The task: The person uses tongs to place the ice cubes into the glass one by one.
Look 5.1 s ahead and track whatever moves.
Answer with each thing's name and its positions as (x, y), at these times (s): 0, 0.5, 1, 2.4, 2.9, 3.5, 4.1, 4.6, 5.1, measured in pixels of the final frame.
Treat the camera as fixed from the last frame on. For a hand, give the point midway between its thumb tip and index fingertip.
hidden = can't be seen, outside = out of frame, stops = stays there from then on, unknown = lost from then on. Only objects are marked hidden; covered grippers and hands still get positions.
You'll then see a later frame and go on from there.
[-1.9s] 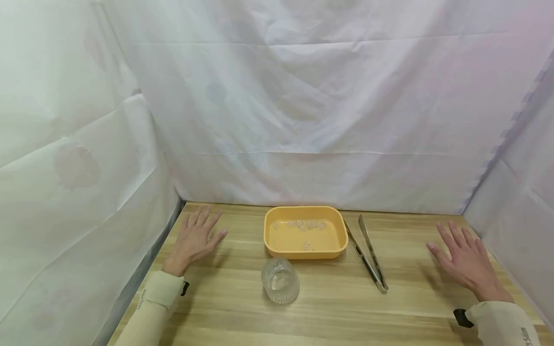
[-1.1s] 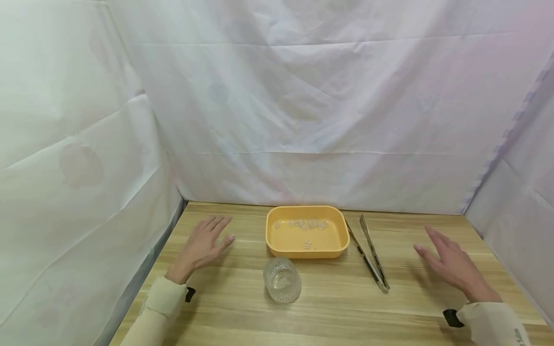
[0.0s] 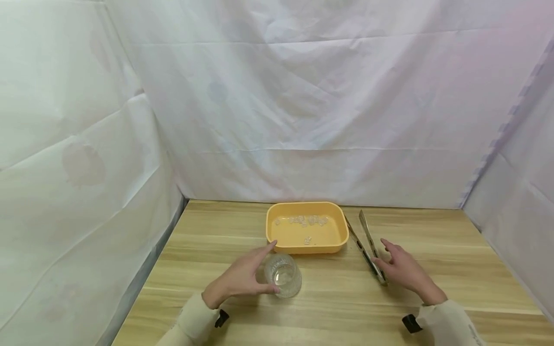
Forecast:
metal tongs: (368, 250) (368, 246) (367, 246) (370, 240) (373, 232) (366, 228) (359, 227) (352, 227) (342, 228)
left hand: (277, 266) (284, 274) (289, 275) (293, 279) stops
right hand: (378, 251) (373, 251) (370, 250) (379, 253) (381, 244) (372, 238) (365, 236) (358, 236) (351, 238)

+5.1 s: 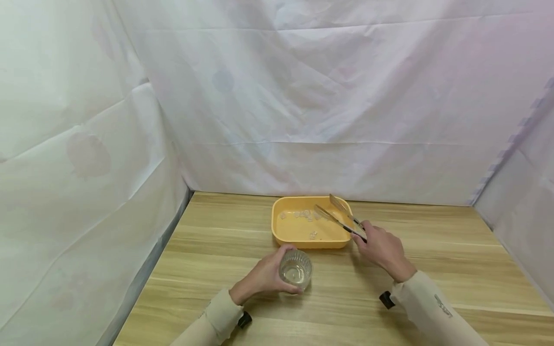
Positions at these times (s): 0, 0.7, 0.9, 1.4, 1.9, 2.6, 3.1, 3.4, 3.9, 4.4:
metal tongs: (350, 224) (342, 223) (342, 226) (344, 221) (339, 220) (340, 226) (343, 232) (343, 235) (343, 228) (342, 229)
right hand: (358, 234) (353, 237) (352, 238) (356, 234) (351, 233) (355, 241) (359, 247) (361, 251) (354, 245) (352, 241)

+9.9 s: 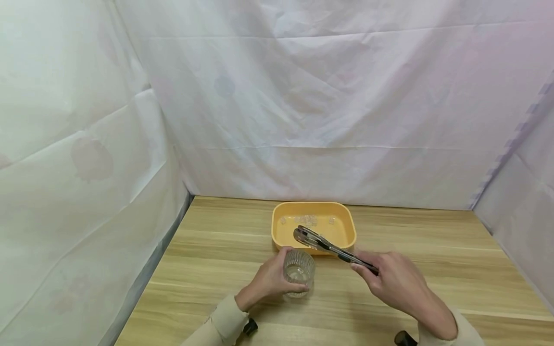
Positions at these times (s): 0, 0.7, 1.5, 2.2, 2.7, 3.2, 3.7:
metal tongs: (334, 250) (334, 259) (332, 268) (333, 269) (333, 271) (340, 258) (345, 240)
clear ice cube: (300, 235) (301, 244) (299, 253) (300, 255) (299, 272) stops
right hand: (354, 272) (353, 282) (348, 287) (349, 290) (348, 289) (352, 274) (359, 258)

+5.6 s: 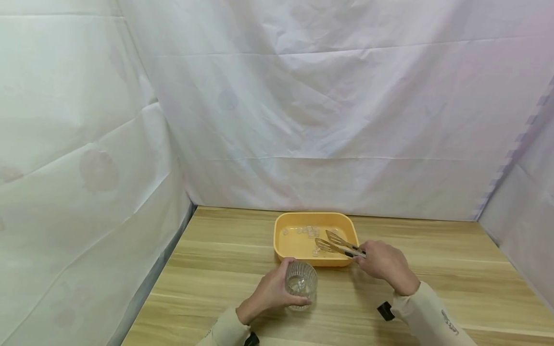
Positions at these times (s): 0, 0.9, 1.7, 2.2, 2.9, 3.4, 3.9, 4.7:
clear ice cube: hidden (326, 237) (324, 231) (321, 229) (319, 227) (318, 226) (315, 226) (305, 239)
right hand: (358, 264) (361, 265) (358, 259) (357, 260) (356, 256) (355, 254) (355, 253) (353, 270)

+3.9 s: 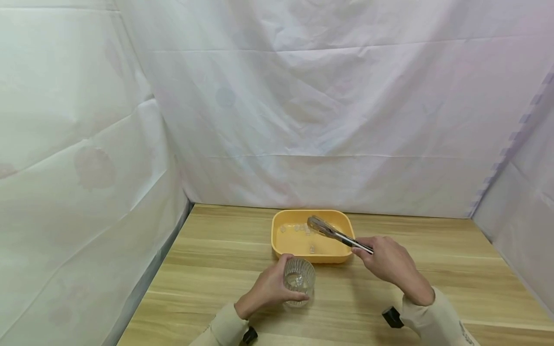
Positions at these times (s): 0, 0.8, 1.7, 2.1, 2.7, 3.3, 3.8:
metal tongs: (342, 237) (336, 251) (336, 269) (336, 273) (336, 275) (340, 270) (349, 240)
clear ice cube: (313, 223) (303, 236) (300, 255) (301, 259) (302, 261) (300, 282) (300, 281)
right hand: (352, 250) (351, 267) (351, 282) (350, 288) (351, 292) (353, 284) (361, 258)

